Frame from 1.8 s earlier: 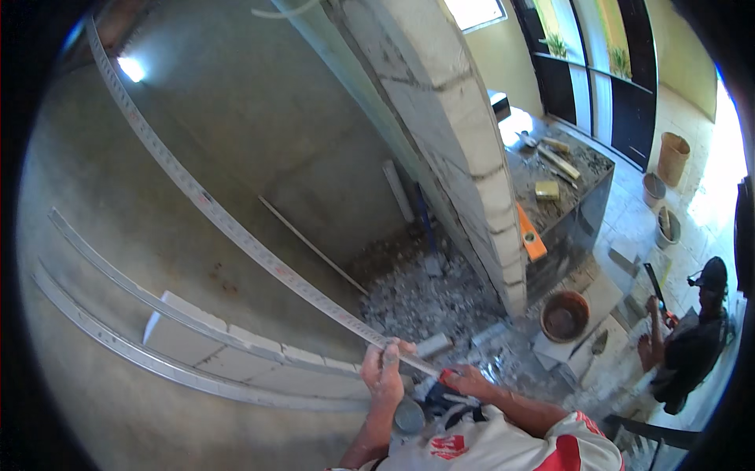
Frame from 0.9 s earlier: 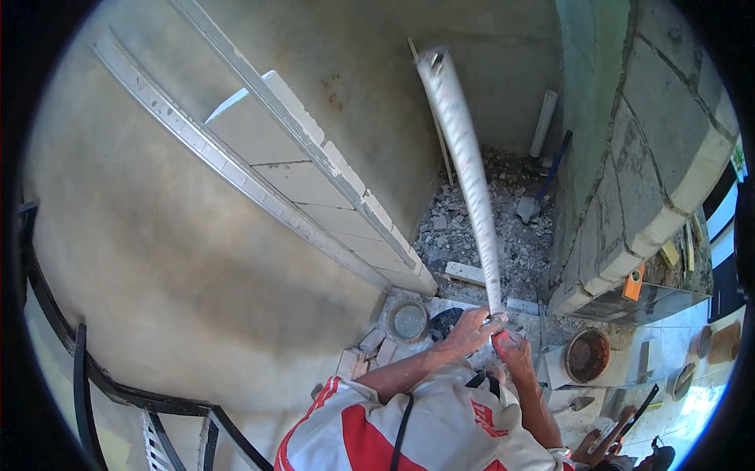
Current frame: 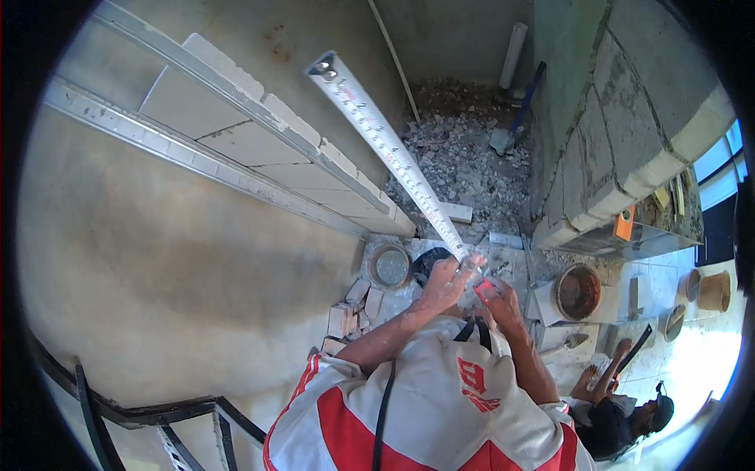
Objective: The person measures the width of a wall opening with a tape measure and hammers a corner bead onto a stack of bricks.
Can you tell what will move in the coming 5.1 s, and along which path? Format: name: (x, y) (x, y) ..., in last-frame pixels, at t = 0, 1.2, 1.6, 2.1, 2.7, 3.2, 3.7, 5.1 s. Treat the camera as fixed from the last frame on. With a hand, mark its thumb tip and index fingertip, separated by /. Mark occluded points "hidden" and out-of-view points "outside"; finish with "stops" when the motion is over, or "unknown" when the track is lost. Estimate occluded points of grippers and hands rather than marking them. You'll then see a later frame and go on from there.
red tape measure: (485, 290) (476, 295) (466, 285) (477, 293) (484, 297) (513, 305) (642, 259) (655, 212)
left hand: (474, 260)/(479, 263) (441, 262)/(452, 260) (458, 280)/(457, 269) (464, 279)/(466, 270) (471, 280)/(473, 271) (455, 279)/(454, 258) (445, 269)/(440, 258) (171, 105)/(163, 117)
right hand: (485, 292)/(484, 282) (470, 304)/(481, 293) (463, 289)/(479, 281) (472, 298)/(489, 290) (475, 301)/(494, 295) (518, 308)/(520, 306) (641, 252)/(639, 258) (641, 215)/(648, 224)

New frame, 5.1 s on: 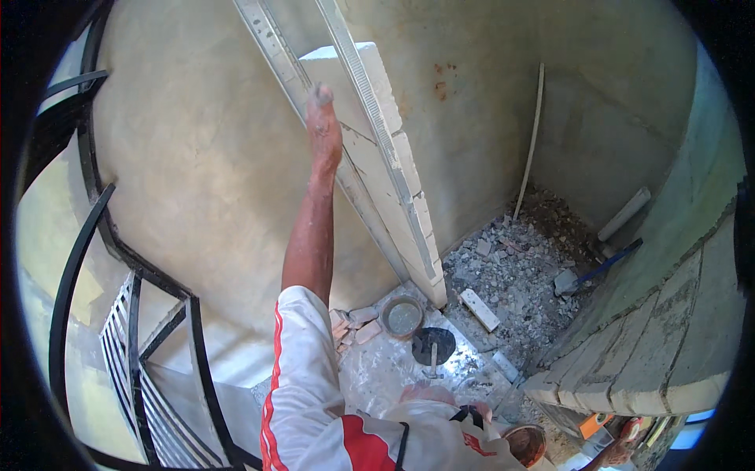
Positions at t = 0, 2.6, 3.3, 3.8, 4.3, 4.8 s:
red tape measure: (631, 430) hidden hidden hidden (612, 407) (612, 407)
claw hammer with wooden handle: (434, 354) (439, 351) (460, 338) (487, 321) (481, 263) (446, 169)
right hand: (618, 425)/(618, 436) (434, 375)/(434, 376) (436, 381)/(441, 383) (486, 347)/(492, 344) (487, 285)/(487, 291) (427, 178)/(449, 173)

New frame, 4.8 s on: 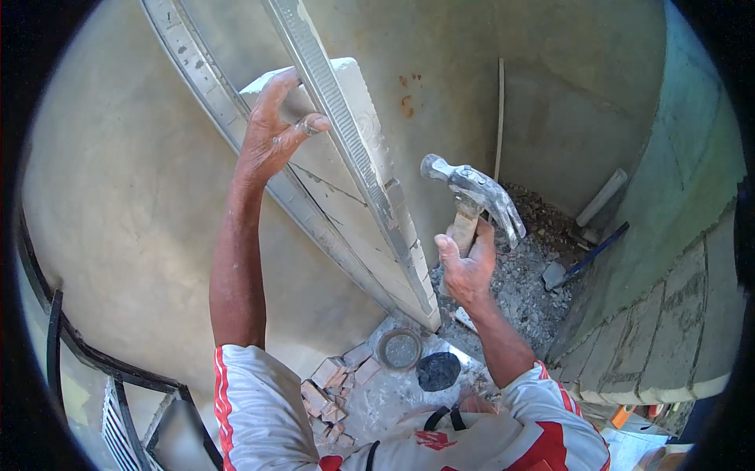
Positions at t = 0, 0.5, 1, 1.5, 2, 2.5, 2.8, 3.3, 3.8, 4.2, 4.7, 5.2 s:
claw hammer with wooden handle: (465, 224) (428, 210) (432, 211) (479, 206) (451, 208) (448, 215) (476, 193) (436, 150) (441, 147) (441, 155) (459, 250) (424, 259)
left hand: (332, 121)/(309, 74) (334, 127)/(310, 77) (341, 131)/(312, 79) (341, 130)/(312, 77) (344, 128)/(314, 72) (346, 132)/(313, 71) (346, 136)/(314, 72) (347, 136)/(317, 77) (344, 135)/(314, 74) (345, 136)/(317, 74) (344, 138)/(313, 68) (383, 236)/(324, 190)
right hand: (441, 237)/(463, 223) (406, 221)/(428, 195) (413, 218)/(428, 194) (430, 217)/(449, 197) (426, 215)/(444, 200) (425, 223)/(442, 209) (446, 197)/(469, 182) (422, 151)/(442, 140) (415, 155)/(431, 148) (412, 161)/(438, 148) (441, 250)/(456, 243) (408, 258)/(424, 254)

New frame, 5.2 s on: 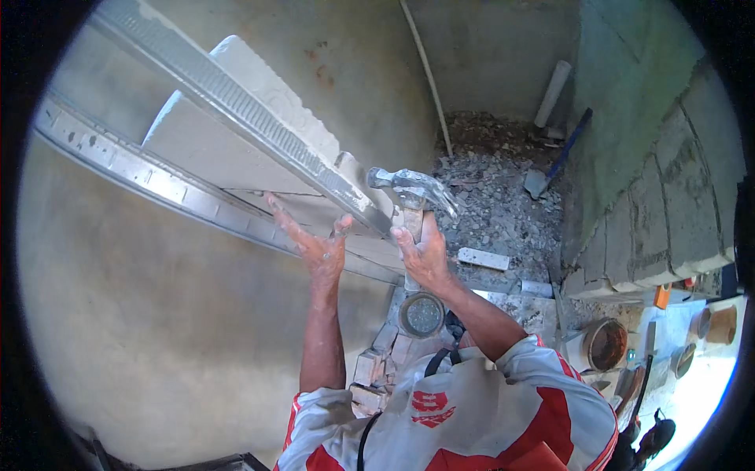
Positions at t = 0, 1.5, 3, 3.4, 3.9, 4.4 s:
claw hammer with wooden handle: (410, 224) (454, 230) (419, 239) (461, 224) (457, 210) (439, 218)
left hand: (356, 220)/(270, 200) (373, 233)/(311, 209) (365, 227)/(326, 216) (368, 229)/(328, 223) (368, 230)/(333, 226) (369, 227)/(335, 224)
right hand: (394, 230)/(408, 218) (439, 228)/(449, 219) (407, 241)/(416, 231) (441, 224)/(444, 215) (432, 215)/(434, 203) (423, 222)/(434, 209)

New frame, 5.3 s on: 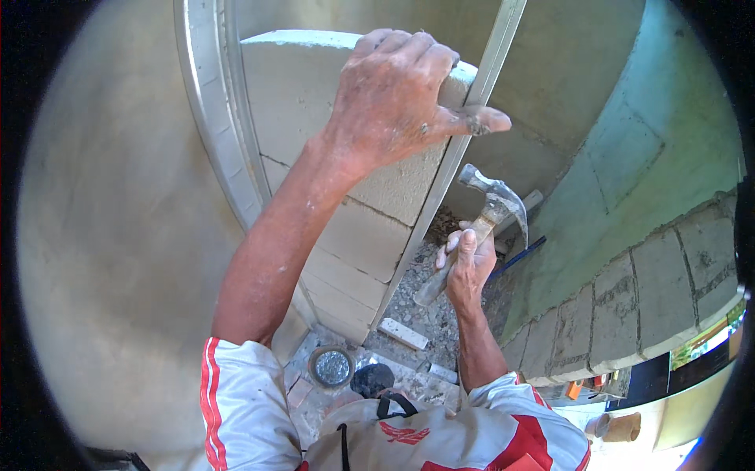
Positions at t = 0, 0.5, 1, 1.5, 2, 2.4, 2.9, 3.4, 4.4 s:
claw hammer with wooden handle: (477, 234) (498, 221) (460, 236) (475, 233) (449, 235) (463, 258) (438, 285) (393, 301) (418, 305)
left hand: (487, 121)/(446, 66) (464, 92)/(440, 69) (462, 84)/(438, 66) (439, 66)/(424, 57) (436, 61)/(423, 54) (434, 61)/(425, 55) (429, 159)/(383, 66) unknown
right hand: (472, 231)/(464, 225) (490, 222)/(482, 216) (454, 237)/(449, 228) (468, 245)/(470, 227) (445, 236)/(446, 225) (455, 260)/(452, 249) (432, 283)/(434, 273) (389, 296)/(393, 298) (416, 297)/(412, 302)

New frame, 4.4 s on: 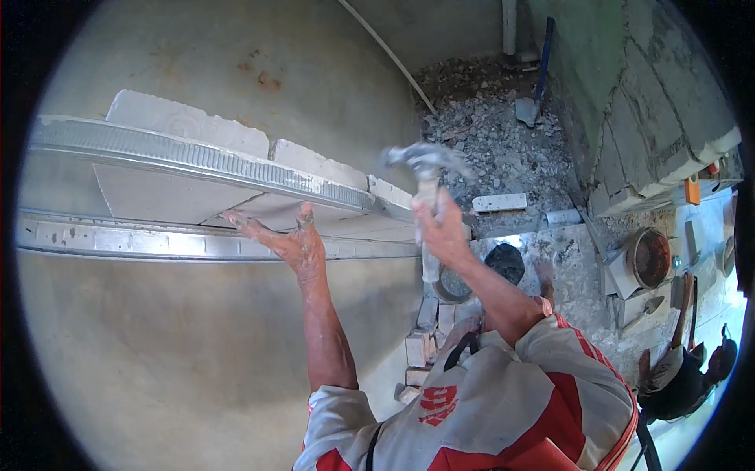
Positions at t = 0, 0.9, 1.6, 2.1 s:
claw hammer with wooden handle: (427, 203) (472, 212) (452, 222) (452, 213)
left hand: (313, 201)/(232, 217) (300, 202)/(205, 220) (245, 130)/(132, 148) (254, 129)/(160, 150)
right hand: (412, 200)/(422, 202) (458, 208)/(464, 212) (438, 217)/(445, 227) (441, 214)/(448, 224)

